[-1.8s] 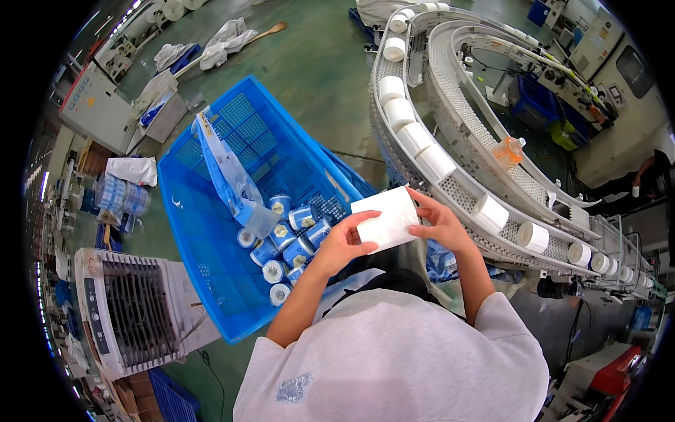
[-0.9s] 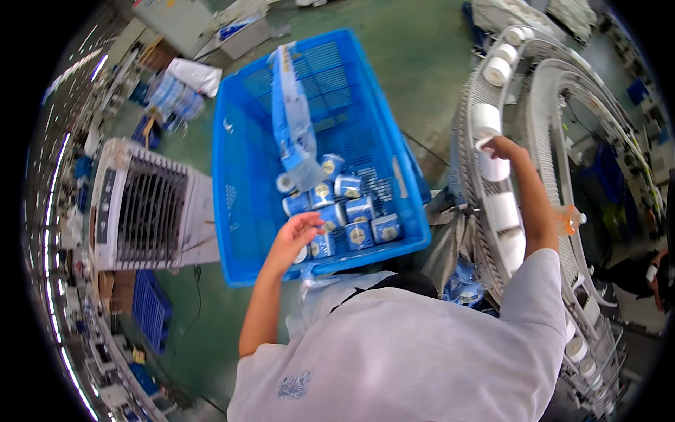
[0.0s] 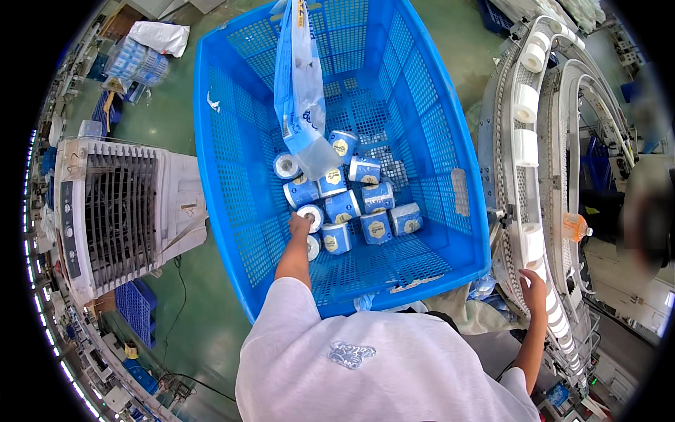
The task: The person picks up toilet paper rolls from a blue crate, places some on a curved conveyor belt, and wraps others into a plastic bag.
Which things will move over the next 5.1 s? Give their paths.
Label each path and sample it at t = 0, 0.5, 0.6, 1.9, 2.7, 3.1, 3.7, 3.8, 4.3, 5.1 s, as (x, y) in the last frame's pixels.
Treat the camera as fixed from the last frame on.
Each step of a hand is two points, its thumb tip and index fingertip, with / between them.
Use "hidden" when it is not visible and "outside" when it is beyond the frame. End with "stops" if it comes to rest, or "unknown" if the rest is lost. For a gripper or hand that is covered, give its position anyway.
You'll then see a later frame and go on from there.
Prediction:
toilet paper roll with blue wrapper: (310, 218) (357, 207) (397, 228) (467, 302) (462, 349) (488, 368) (533, 393) (549, 414) (586, 313) (575, 339)
bunch of blue plastic wrappers: hidden hidden hidden hidden hidden hidden (399, 269) (376, 250) (362, 317) (291, 240)
left hand: (308, 217)/(295, 213) (333, 201)/(333, 192) (363, 213)/(359, 197) (396, 256)/(391, 224) (403, 310)/(420, 280) (416, 310)/(410, 277) (351, 280)/(346, 273) (312, 266)/(308, 256) (331, 274)/(324, 279) (295, 227)/(292, 221)
right hand: (525, 277)/(525, 268) (429, 244)/(434, 221) (400, 242)/(418, 208) (465, 250)/(468, 214) (425, 243)/(418, 239) (490, 261)/(486, 231) (514, 268)/(497, 247) (525, 272)/(513, 268) (554, 236)/(548, 219) (540, 272)/(546, 272)

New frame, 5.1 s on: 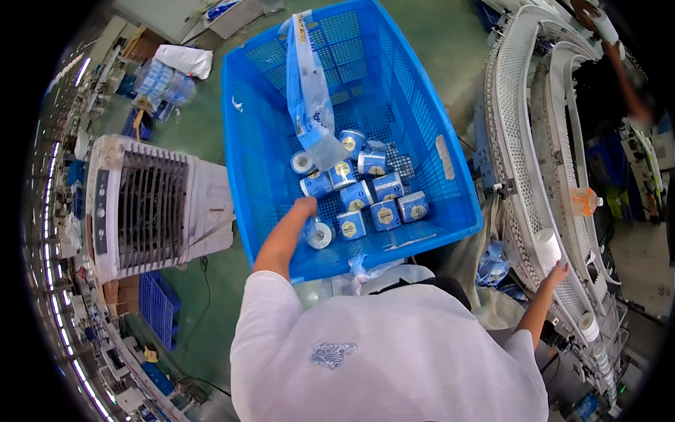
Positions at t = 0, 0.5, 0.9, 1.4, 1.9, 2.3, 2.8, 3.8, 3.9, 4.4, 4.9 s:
toilet paper roll with blue wrapper: (319, 235) (331, 227) (358, 173) (414, 212) (456, 182) (417, 208) (442, 215) hidden hidden (556, 267) (556, 267)
toilet paper roll with blue wrapper: (351, 225) (351, 225) (351, 225) (351, 225) (351, 225) (351, 225) (351, 225) (351, 225) (351, 225) (361, 225) (393, 193)
bunch of blue plastic wrappers: (309, 227) (317, 242) (321, 210) (360, 251) (328, 221) (366, 262) (395, 271) (323, 219) (321, 224) (349, 242) (326, 212)
left hand: (313, 214)/(311, 211) (329, 229)/(321, 219) (351, 172)/(341, 162) (381, 194)/(385, 187) (289, 177)/(305, 186) (387, 205)/(387, 183) (424, 231)/(431, 201) (336, 180)/(333, 173) (335, 197)/(333, 190) (361, 231)/(355, 218) (374, 211)/(388, 199)
right hand: (558, 260)/(565, 261) (539, 295)/(545, 291) (439, 210)/(452, 190) (409, 206)/(422, 179) (471, 186)/(457, 172) (436, 206)/(432, 185) (478, 187)/(469, 175) (529, 210)/(533, 206) (530, 216)/(532, 212) (532, 287)/(534, 279) (456, 216)/(463, 201)

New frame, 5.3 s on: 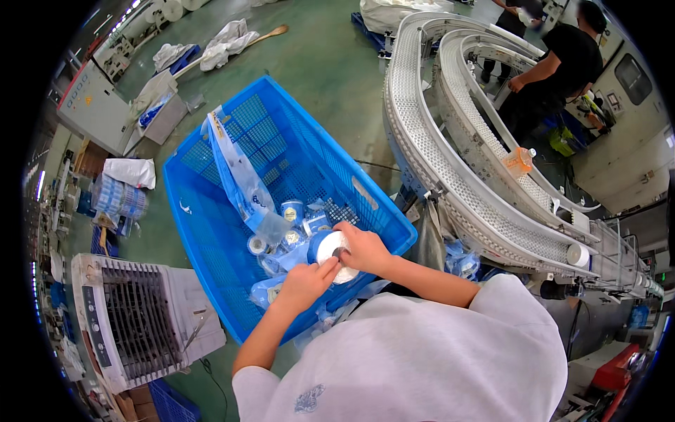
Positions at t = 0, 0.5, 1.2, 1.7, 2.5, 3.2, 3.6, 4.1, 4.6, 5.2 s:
toilet paper roll with blue wrapper: (334, 254) (335, 250) (332, 244) (366, 258) (454, 233) (477, 179) (469, 191) (469, 191) hidden hidden
toilet paper roll with blue wrapper: (317, 255) (317, 255) (317, 255) (317, 255) (317, 255) (317, 255) (317, 255) (322, 257) (342, 239) (285, 255)
bunch of blue plastic wrappers: (270, 290) (317, 298) (318, 301) (335, 308) (334, 291) (291, 275) (283, 284) (329, 281) (310, 273) (313, 300)
left hand: (324, 277)/(334, 264) (327, 249)/(312, 228) (314, 254)/(309, 238) (347, 274)/(339, 228) (302, 272)/(310, 268) (277, 244)/(278, 251) (303, 268)/(302, 263) (318, 257)/(321, 264) (314, 251)/(320, 238) (293, 278)/(252, 268)
right hand: (341, 249)/(339, 229) (341, 236)/(340, 221) (424, 186)/(420, 161) (378, 201)/(367, 207) (439, 201)/(413, 196) (481, 189)/(487, 182) (502, 222)/(510, 213) (520, 281)/(531, 273) (360, 238)/(356, 210) (293, 247)/(272, 233)

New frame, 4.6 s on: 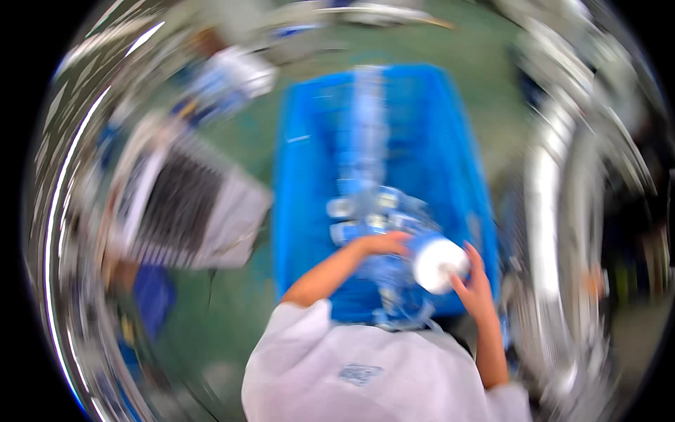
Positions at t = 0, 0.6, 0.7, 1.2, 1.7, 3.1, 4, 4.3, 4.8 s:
toilet paper roll with blue wrapper: (436, 262) (379, 268) (361, 279) (355, 263) (373, 297) (328, 300) (480, 291) (523, 273) (569, 284)
bunch of blue plastic wrappers: (386, 270) (383, 301) (372, 310) (380, 305) (373, 314) (371, 337) (382, 284) (405, 306) (406, 305)
left hand: (404, 255)/(415, 246) (385, 275)/(350, 239) (379, 278)/(340, 245) (379, 270)/(331, 236) (369, 291)/(350, 252) (359, 304)/(352, 279) (397, 280)/(384, 256) (417, 298)/(413, 281) (419, 291)/(413, 276)
right hand: (458, 276)/(469, 250) (403, 248)/(395, 224) (387, 261)/(373, 238) (389, 246)/(382, 211) (408, 266)/(398, 246) (388, 287)/(373, 277) (489, 276)/(492, 236) (521, 274)/(525, 237) (573, 293)/(570, 278)

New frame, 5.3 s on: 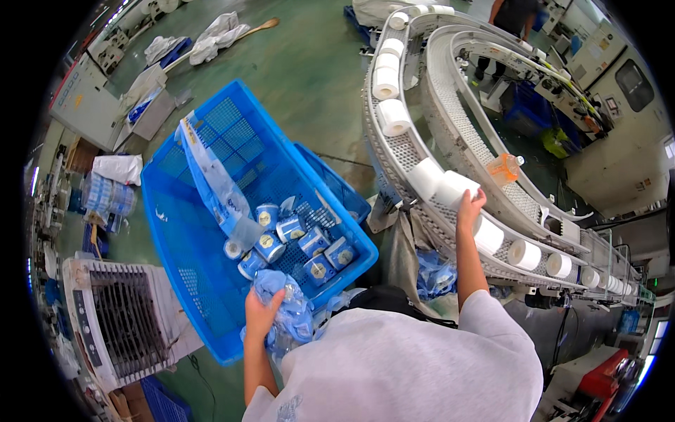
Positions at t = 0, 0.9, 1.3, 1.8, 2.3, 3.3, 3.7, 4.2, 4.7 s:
toilet paper roll with blue wrapper: (457, 191) (469, 233) (469, 233) (469, 233) (469, 233) hidden hidden hidden hidden
toilet paper roll with blue wrapper: (320, 270) (322, 267) (317, 265) (296, 259) (303, 260) (311, 278) (294, 287) (282, 261) (331, 236)
bunch of blue plastic wrappers: (285, 309) (309, 286) (303, 286) (231, 273) (276, 302) (284, 313) (279, 326) (290, 313) (281, 296)
left hand: (283, 292)/(273, 280) (323, 272)/(320, 266) (316, 271)/(313, 260) (286, 285)/(300, 264) (291, 270)/(265, 241) (305, 278)/(301, 269) (289, 294)/(284, 261) (287, 285)/(269, 248) (251, 297)/(255, 277)
right hand: (468, 191)/(481, 191) (483, 289)/(495, 279) (460, 290)/(470, 280) (308, 262)/(313, 230) (306, 254)/(304, 230) (313, 260)/(310, 248) (337, 226)/(331, 233) (333, 252)/(324, 231) (356, 225)/(346, 222)

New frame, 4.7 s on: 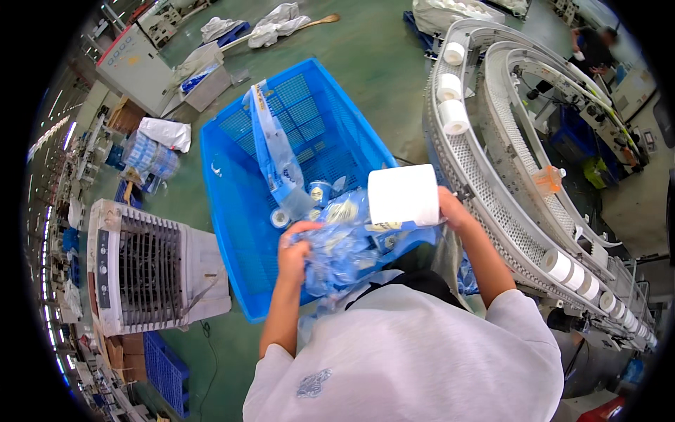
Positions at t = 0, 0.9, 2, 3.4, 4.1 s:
toilet paper roll with blue wrapper: (403, 196) (492, 171) (528, 208) hidden hidden
bunch of blue plastic wrappers: (340, 251) (357, 261) (446, 245) (472, 269) hidden
left hand: (308, 249)/(317, 228) (310, 244)/(314, 245) (458, 229)/(460, 230) (329, 250)/(324, 245) (358, 214)/(359, 217)
right hand: (421, 196)/(410, 194) (492, 182)/(480, 186) (456, 254)/(455, 206) (441, 272)/(439, 266) (426, 193)/(444, 168)

